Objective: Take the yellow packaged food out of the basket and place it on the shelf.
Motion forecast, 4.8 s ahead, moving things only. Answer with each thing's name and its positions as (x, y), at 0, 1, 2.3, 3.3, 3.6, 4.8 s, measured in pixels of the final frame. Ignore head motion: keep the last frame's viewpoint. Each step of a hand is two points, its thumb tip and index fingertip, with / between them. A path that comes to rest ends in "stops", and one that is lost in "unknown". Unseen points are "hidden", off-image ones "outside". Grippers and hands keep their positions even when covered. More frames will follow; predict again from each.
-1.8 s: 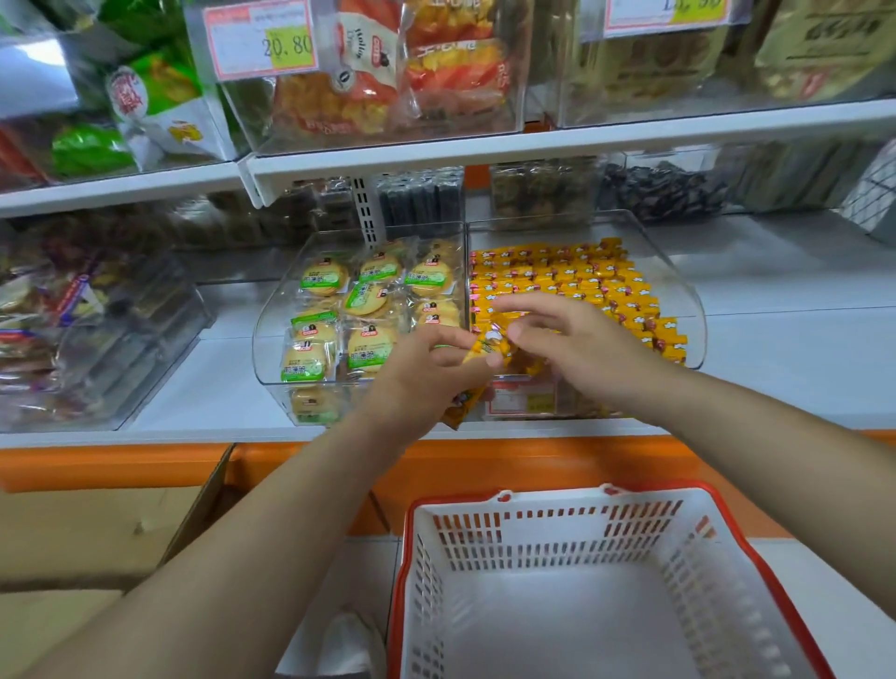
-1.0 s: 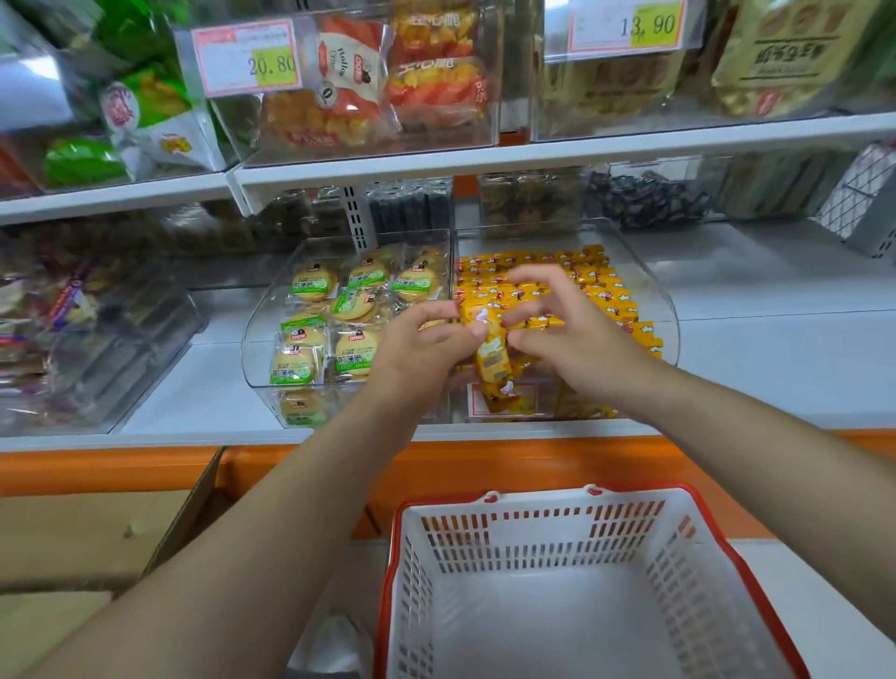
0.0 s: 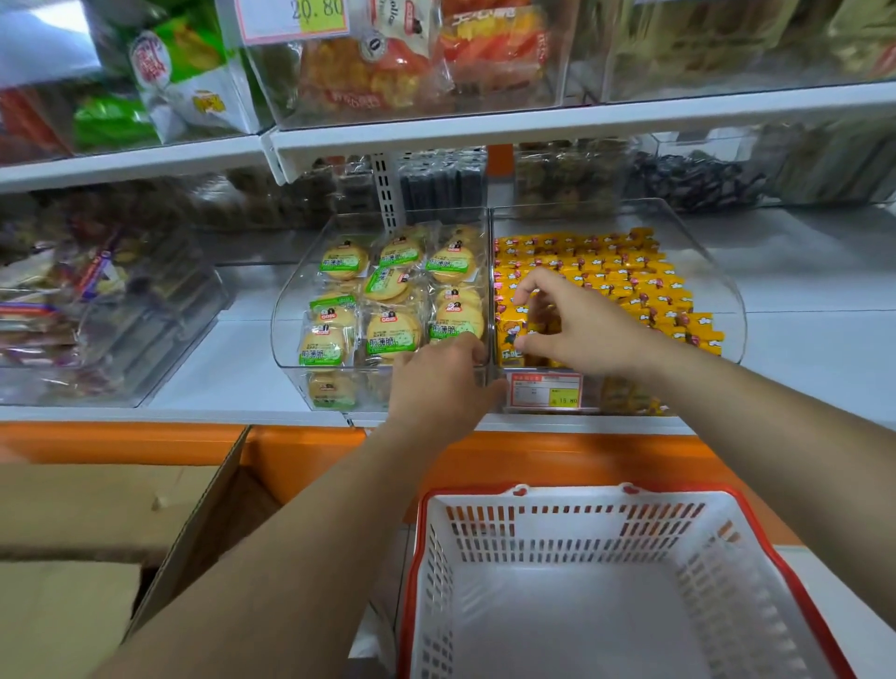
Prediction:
yellow snack packet: (538, 319) (532, 343) hidden hidden hidden hidden
bunch of yellow snack packets: hidden hidden outside outside outside (632, 470)
yellow snack packet: hidden hidden hidden outside outside (660, 509)
left hand: (508, 375)/(482, 354) (516, 332)/(518, 294) (557, 416)/(553, 385) outside outside (642, 439)/(634, 446)
right hand: (510, 341)/(515, 304) (535, 346)/(531, 334) (576, 415)/(571, 389) outside outside (631, 495)/(630, 447)

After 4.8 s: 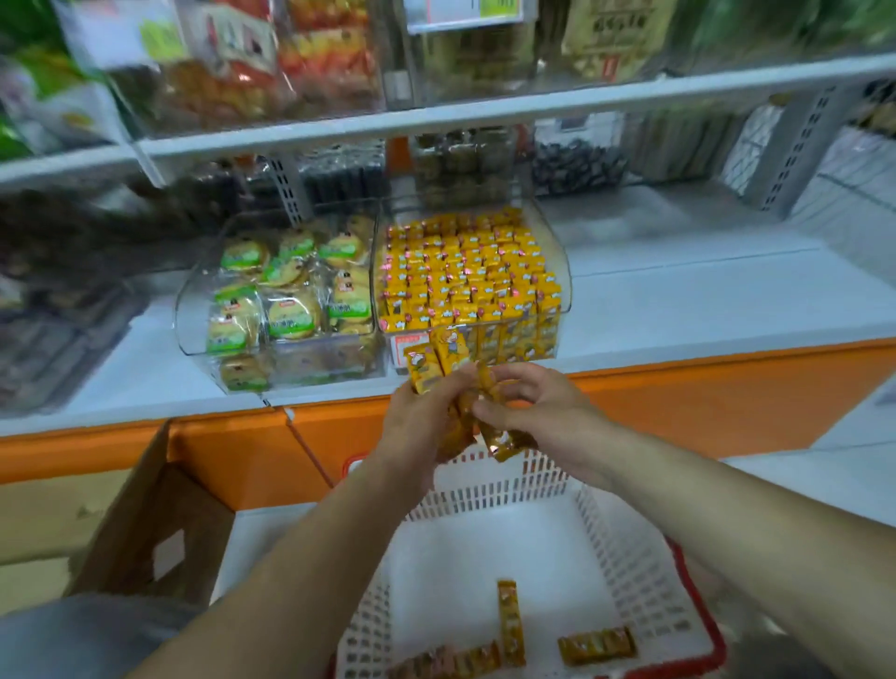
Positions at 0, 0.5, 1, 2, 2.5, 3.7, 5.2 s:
bunch of yellow snack packets: (441, 381) (434, 298) (443, 289) (448, 302) (452, 294) (451, 248) (451, 248)
yellow snack packet: (496, 420) (534, 323) (569, 252) (547, 300) (547, 303) (550, 301) (553, 308)
left hand: (478, 369)/(478, 378) (481, 288)/(431, 282) (487, 288)/(444, 285) (477, 314)/(457, 306) (483, 306)/(464, 296) (527, 285)/(533, 294) (535, 271)/(534, 258)
right hand: (468, 410)/(478, 379) (529, 335)/(521, 279) (570, 267)/(583, 229) (555, 292)/(546, 273) (550, 311)/(551, 287) (550, 300)/(542, 282) (551, 318)/(534, 289)

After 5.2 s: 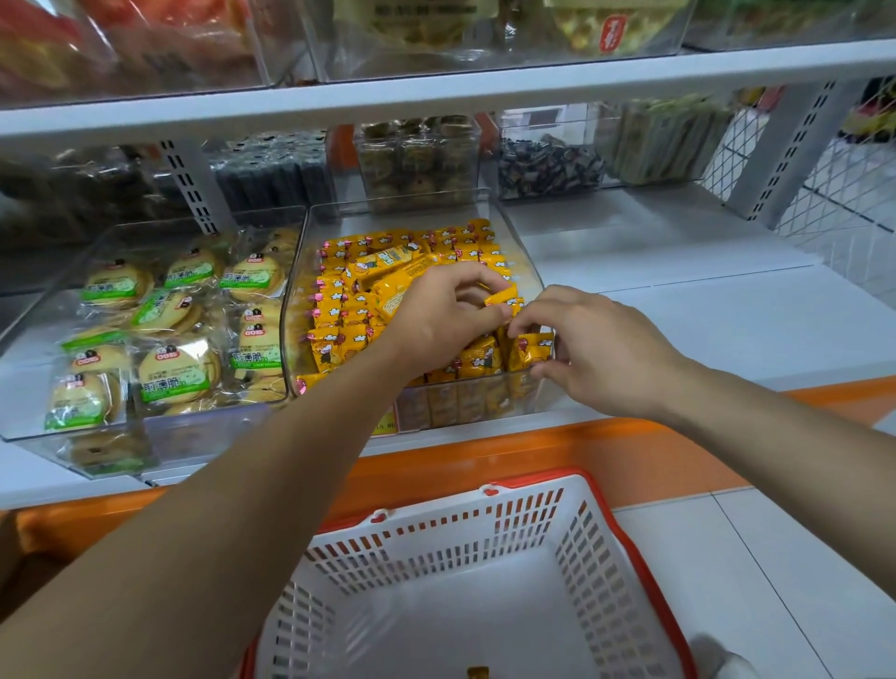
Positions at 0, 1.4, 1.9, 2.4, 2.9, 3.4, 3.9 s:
yellow snack packet: (504, 301) (505, 304) (515, 317) (513, 324) (513, 324) (518, 322) (523, 318)
left hand: (506, 307)/(505, 289) (509, 316)/(507, 288) (518, 318)/(518, 298) (518, 334)/(511, 320) (491, 332)/(496, 341) (473, 318)/(484, 309) (491, 322)/(486, 314)
right hand: (528, 369)/(505, 333) (525, 349)/(505, 339) (525, 369)/(507, 343) (539, 343)/(516, 303) (516, 310)/(511, 305) (518, 308)/(517, 307) (518, 322)/(500, 300)

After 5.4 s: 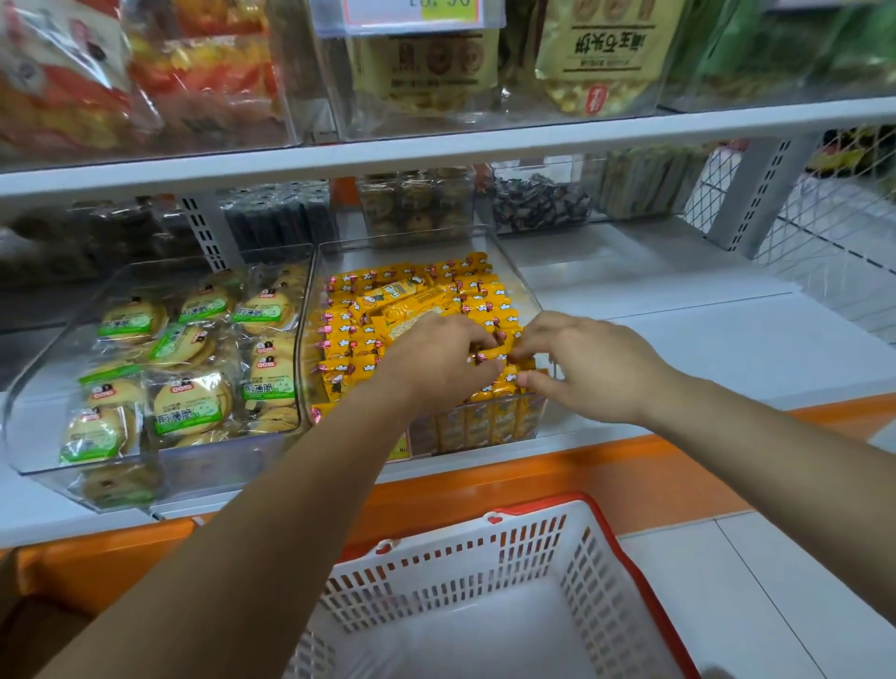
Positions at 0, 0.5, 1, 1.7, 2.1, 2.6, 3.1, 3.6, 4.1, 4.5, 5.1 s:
yellow snack packet: hidden outside outside (514, 667) (560, 564) (540, 294) (509, 277) hidden hidden hidden hidden
yellow snack packet: hidden outside outside outside (439, 549) (452, 343) (482, 384) (446, 352) (449, 335) (451, 323) (485, 292)
left hand: (503, 355)/(498, 339) (469, 515)/(471, 508) outside (459, 664)/(456, 628) (454, 506)/(470, 460) (472, 359)/(450, 316) (495, 407)/(497, 361) (470, 369)/(462, 326) (498, 364)/(462, 304) (456, 346)/(435, 308) (457, 345)/(442, 310)
right hand: (512, 372)/(507, 357) (513, 504)/(522, 498) outside (499, 629)/(491, 615) (526, 473)/(505, 436) (540, 292)/(554, 264) (522, 285)/(541, 262) (481, 347)/(496, 358) (466, 327)/(457, 315) (499, 313)/(477, 306) (489, 286)/(493, 248)

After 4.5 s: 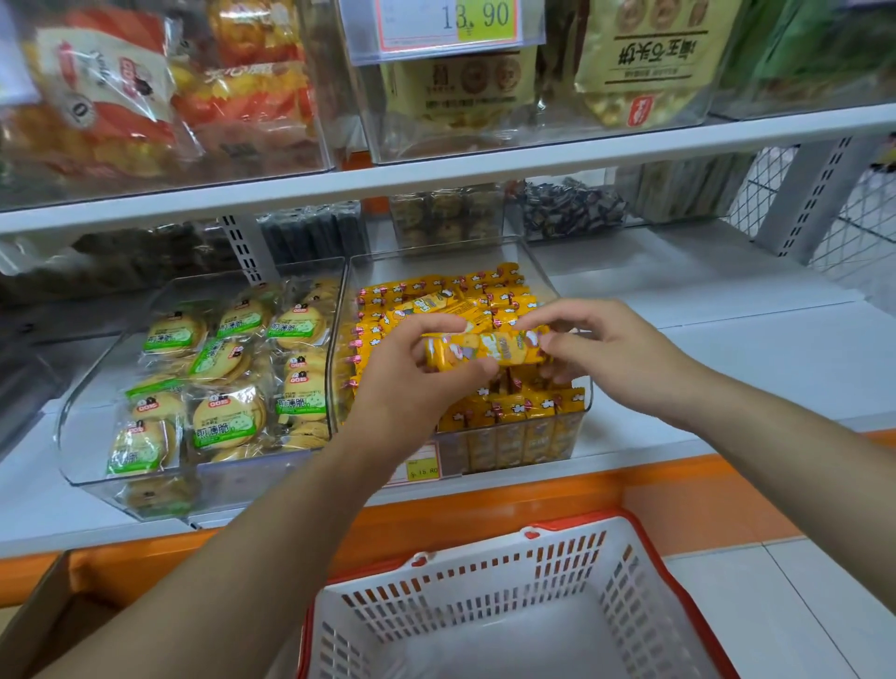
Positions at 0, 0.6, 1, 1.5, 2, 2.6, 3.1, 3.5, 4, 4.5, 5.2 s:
yellow snack packet: (484, 347) (520, 313) (506, 349) (502, 377) (507, 374) hidden hidden hidden hidden hidden hidden
yellow snack packet: (454, 338) (454, 338) (454, 338) (454, 338) hidden hidden hidden (456, 336) (464, 355) (457, 348) (510, 322)
left hand: (489, 367)/(467, 326) (489, 364)/(473, 327) (471, 404)/(476, 389) (476, 384)/(469, 367) (493, 361)/(489, 355) (502, 342)/(500, 332) (495, 359)/(490, 369) (450, 357)/(440, 319) (430, 371)/(453, 361) (431, 345)/(435, 353) (478, 410)/(464, 369)
right hand: (533, 333)/(510, 325) (522, 304)/(527, 265) (515, 352)/(511, 315) (505, 386)/(496, 358) (514, 387)/(509, 359) (492, 399)/(491, 394) (492, 401)/(492, 391) (489, 402)/(492, 380) (499, 329)/(494, 276) (490, 363)/(497, 328) (493, 335)/(510, 278)

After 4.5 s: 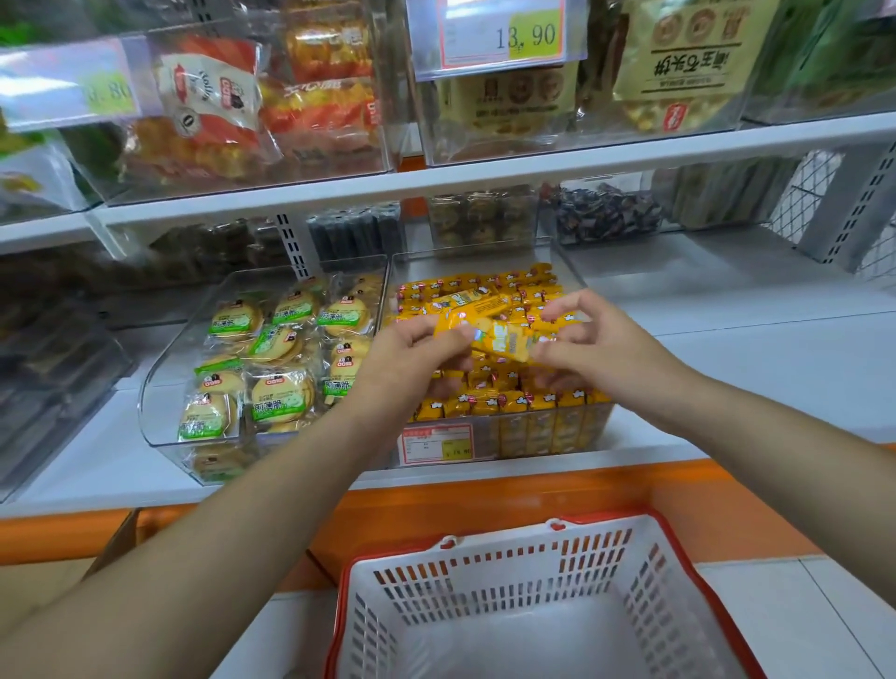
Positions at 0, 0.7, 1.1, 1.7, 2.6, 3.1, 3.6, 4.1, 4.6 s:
yellow snack packet: (493, 337) (541, 315) (499, 345) (498, 375) hidden hidden hidden hidden hidden
yellow snack packet: (482, 308) (482, 308) (482, 308) (482, 308) (486, 327) (528, 318) (501, 334) (472, 371) (474, 376)
left hand: (470, 332)/(473, 340) (511, 397)/(498, 360) (502, 396)/(498, 368) (500, 380)/(486, 369) (462, 329)/(453, 314) (476, 371)/(473, 351) (477, 385)/(465, 366) (472, 392)/(445, 383) (469, 385)/(452, 376)
right hand: (525, 351)/(532, 319) (528, 326)/(546, 272) (491, 347)/(483, 330) (504, 377)/(494, 360) (510, 340)/(522, 293) (528, 309)/(536, 272) (503, 326)/(508, 292) (465, 370)/(457, 346) (481, 396)/(470, 347)

